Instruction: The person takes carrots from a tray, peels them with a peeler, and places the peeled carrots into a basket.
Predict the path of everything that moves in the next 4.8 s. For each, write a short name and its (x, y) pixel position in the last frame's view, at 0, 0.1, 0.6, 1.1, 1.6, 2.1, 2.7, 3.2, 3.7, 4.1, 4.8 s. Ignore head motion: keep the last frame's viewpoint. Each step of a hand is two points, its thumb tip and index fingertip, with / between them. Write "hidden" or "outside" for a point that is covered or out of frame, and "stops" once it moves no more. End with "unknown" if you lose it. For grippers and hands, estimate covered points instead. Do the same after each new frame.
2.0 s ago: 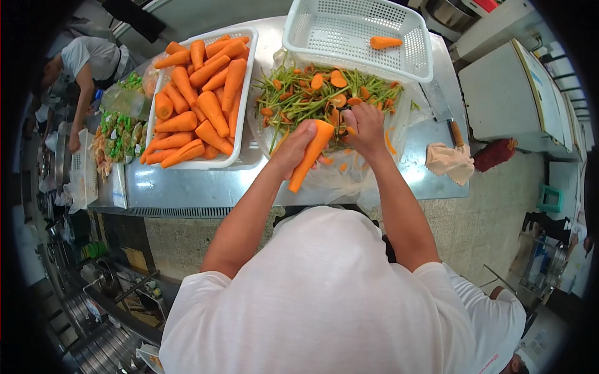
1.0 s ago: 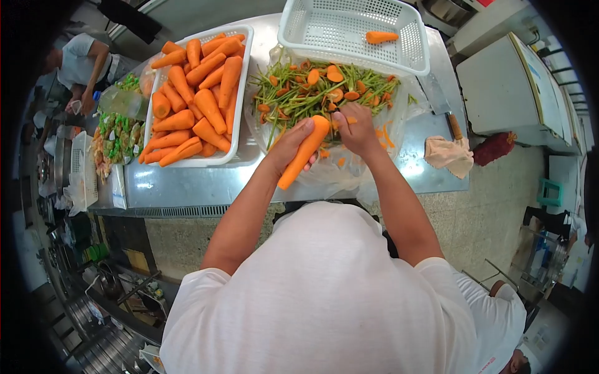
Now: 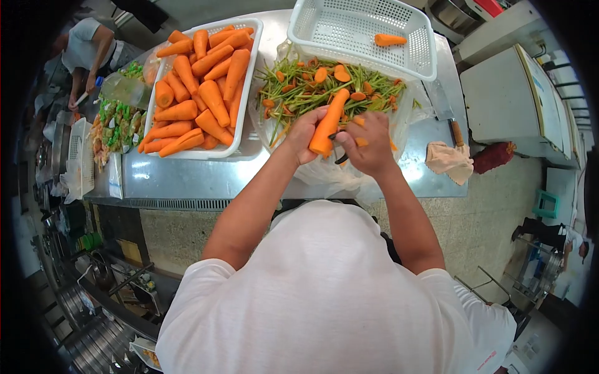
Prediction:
long carrot: (329, 122) (330, 123) (313, 129) (317, 132) (316, 130) (316, 130) (316, 131) (315, 132) (315, 132) (319, 137) (315, 133)
black and orange peeler: (344, 147) (338, 150) (364, 92) (367, 90) (364, 94) (365, 95) (347, 107) (355, 100) (355, 95) (364, 92) (336, 129)
left hand: (327, 107)/(343, 106) (329, 110)/(346, 110) (308, 112)/(322, 119) (311, 116)/(325, 122) (312, 112)/(328, 113) (313, 112)/(328, 110) (315, 109)/(329, 118) (316, 108)/(330, 121) (316, 109)/(331, 117) (319, 114)/(333, 121) (319, 108)/(332, 106)
right hand: (341, 133)/(349, 137) (328, 138)/(338, 139) (350, 91)/(357, 94) (351, 89)/(360, 90) (350, 93)/(363, 95) (351, 92)/(364, 95) (340, 102)/(350, 101) (343, 98)/(355, 98) (344, 93)/(357, 97) (348, 93)/(360, 94) (326, 119)/(340, 117)

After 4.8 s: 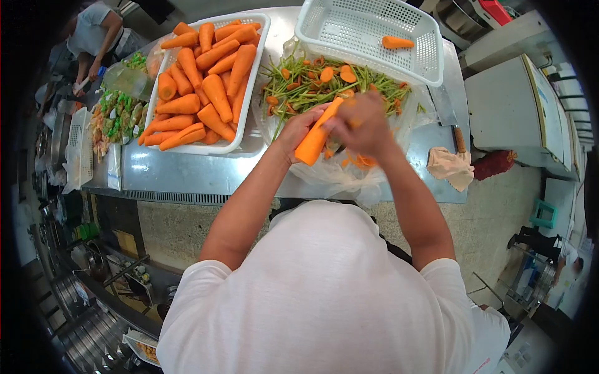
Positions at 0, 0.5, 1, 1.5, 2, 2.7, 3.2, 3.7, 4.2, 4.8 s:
long carrot: (318, 133) (319, 132) (320, 140) (344, 89) (362, 20) stops
medium carrot: (241, 68) (241, 68) (241, 68) (241, 68) (243, 61) (327, 152) (329, 150) (328, 146) (327, 145) (316, 147)
black and orange peeler: (341, 130) (362, 103) (390, 93) (382, 135) (387, 142) (365, 124) (358, 129) (355, 128) (356, 128) (340, 126)
left hand: (325, 108)/(337, 107) (322, 109)/(337, 108) (324, 115)/(339, 116) (350, 67)/(353, 69) (259, 61)/(238, 43) (331, 130)/(336, 132) (333, 128)/(338, 131) (333, 125)/(334, 123) (331, 123)/(334, 124) (315, 128)/(321, 135)
right hand: (331, 120)/(345, 118) (351, 101)/(365, 107) (379, 85)/(391, 96) (373, 139)/(377, 138) (385, 149)/(383, 134) (357, 114)/(361, 124) (352, 118)/(355, 123) (349, 116)/(354, 123) (351, 113)/(353, 118) (336, 115)/(346, 126)

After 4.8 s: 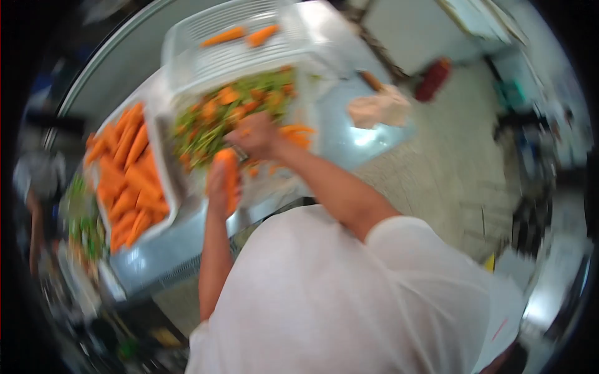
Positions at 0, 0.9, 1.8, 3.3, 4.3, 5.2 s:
medium carrot: (227, 178) (226, 175) (229, 174) (222, 165) (221, 161) (216, 163)
black and orange peeler: (239, 146) (245, 151) (250, 147) (253, 98) (233, 164) (238, 126)
left hand: (218, 162)/(231, 163) (215, 156)/(222, 154) (213, 153)/(240, 159) (214, 157)/(231, 148) (215, 150)/(228, 142) (213, 150)/(226, 140)
right hand: (227, 140)/(246, 141) (232, 139)/(244, 144) (238, 132)/(252, 131) (239, 98)/(252, 99) (217, 151)/(234, 139) (225, 124)/(244, 115)

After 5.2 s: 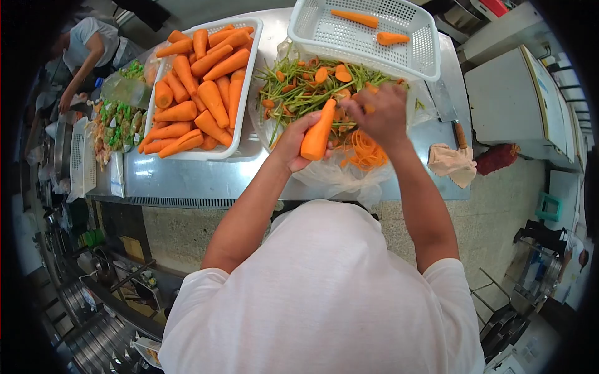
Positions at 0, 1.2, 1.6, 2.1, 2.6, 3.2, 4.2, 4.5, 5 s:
medium carrot: (318, 132) (301, 127) (304, 128) (321, 132) (328, 138) (324, 137) (308, 130) (328, 92) (373, 35)
black and orange peeler: (354, 111) (290, 143) (332, 86) (365, 89) (385, 92) (391, 95) (380, 137) (377, 133) (382, 136)
left hand: (317, 117)/(331, 115) (280, 105)/(296, 101) (269, 110)/(289, 105) (297, 109)/(317, 113) (329, 113)/(345, 118) (321, 114)/(340, 115) (306, 106)/(331, 104) (323, 70)/(338, 75) (204, 108)/(206, 89)
right hand: (344, 102)/(365, 105) (275, 132)/(299, 122) (312, 84)/(337, 88) (348, 86)/(368, 90) (369, 88)/(388, 95) (377, 90)/(394, 97) (380, 122)/(388, 136) (368, 134)/(374, 142) (375, 146)/(377, 131)

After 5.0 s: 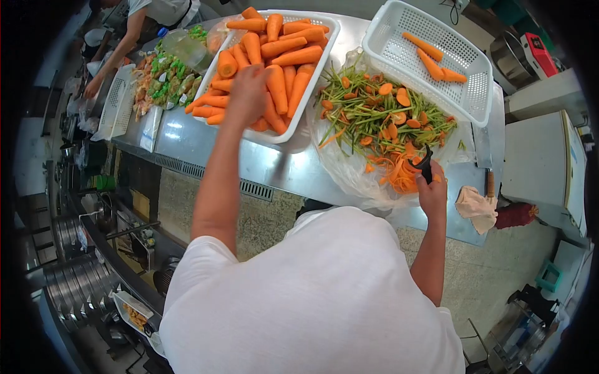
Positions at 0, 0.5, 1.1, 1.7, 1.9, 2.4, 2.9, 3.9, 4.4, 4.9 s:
thick tapered carrot: (224, 85) (229, 77) (379, 166) (375, 165) (375, 166) (377, 164) (376, 167) (373, 161) stops
black and orange peeler: (426, 165) (422, 165) (414, 167) (408, 161) (410, 154) (406, 151) (404, 158) (405, 149) (404, 150) (397, 153)
left hand: (268, 89)/(275, 72) (248, 68)/(248, 46) (382, 138)/(391, 151) (378, 136)/(381, 146) (380, 140)/(381, 149) (378, 137)/(383, 148) (379, 138)/(385, 154) (377, 137)/(381, 144) (374, 137)/(379, 141) (374, 131)/(383, 146)
right hand: (418, 173)/(423, 160) (415, 172)/(422, 159) (418, 155)/(418, 165) (409, 147)/(412, 158) (408, 142)/(410, 151) (406, 141)/(407, 148) (408, 142)/(405, 149) (407, 136)/(404, 145) stops

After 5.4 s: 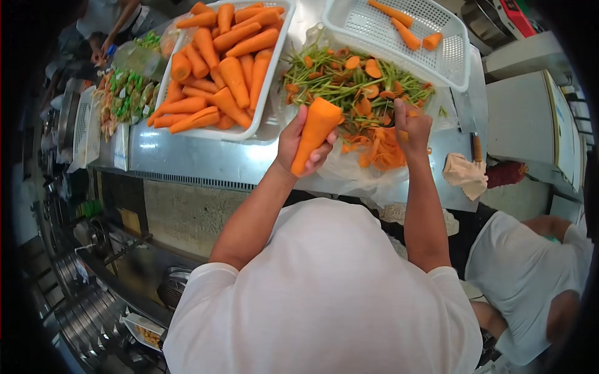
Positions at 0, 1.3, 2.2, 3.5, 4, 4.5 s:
thick tapered carrot: (315, 134) (221, 106) (328, 124) (335, 124) (329, 134) (346, 134)
black and orange peeler: (401, 118) (327, 127) (376, 108) (350, 127) (351, 127) (382, 108)
left hand: (298, 105)/(337, 121) (210, 87)/(236, 84) (329, 104)/(345, 112) (333, 105)/(349, 100) (330, 113)/(347, 113) (350, 114)/(366, 110)
right hand: (394, 98)/(396, 115) (332, 108)/(334, 134) (366, 96)/(381, 106) (346, 106)/(361, 113) (345, 112)/(361, 117) (372, 100)/(388, 103)

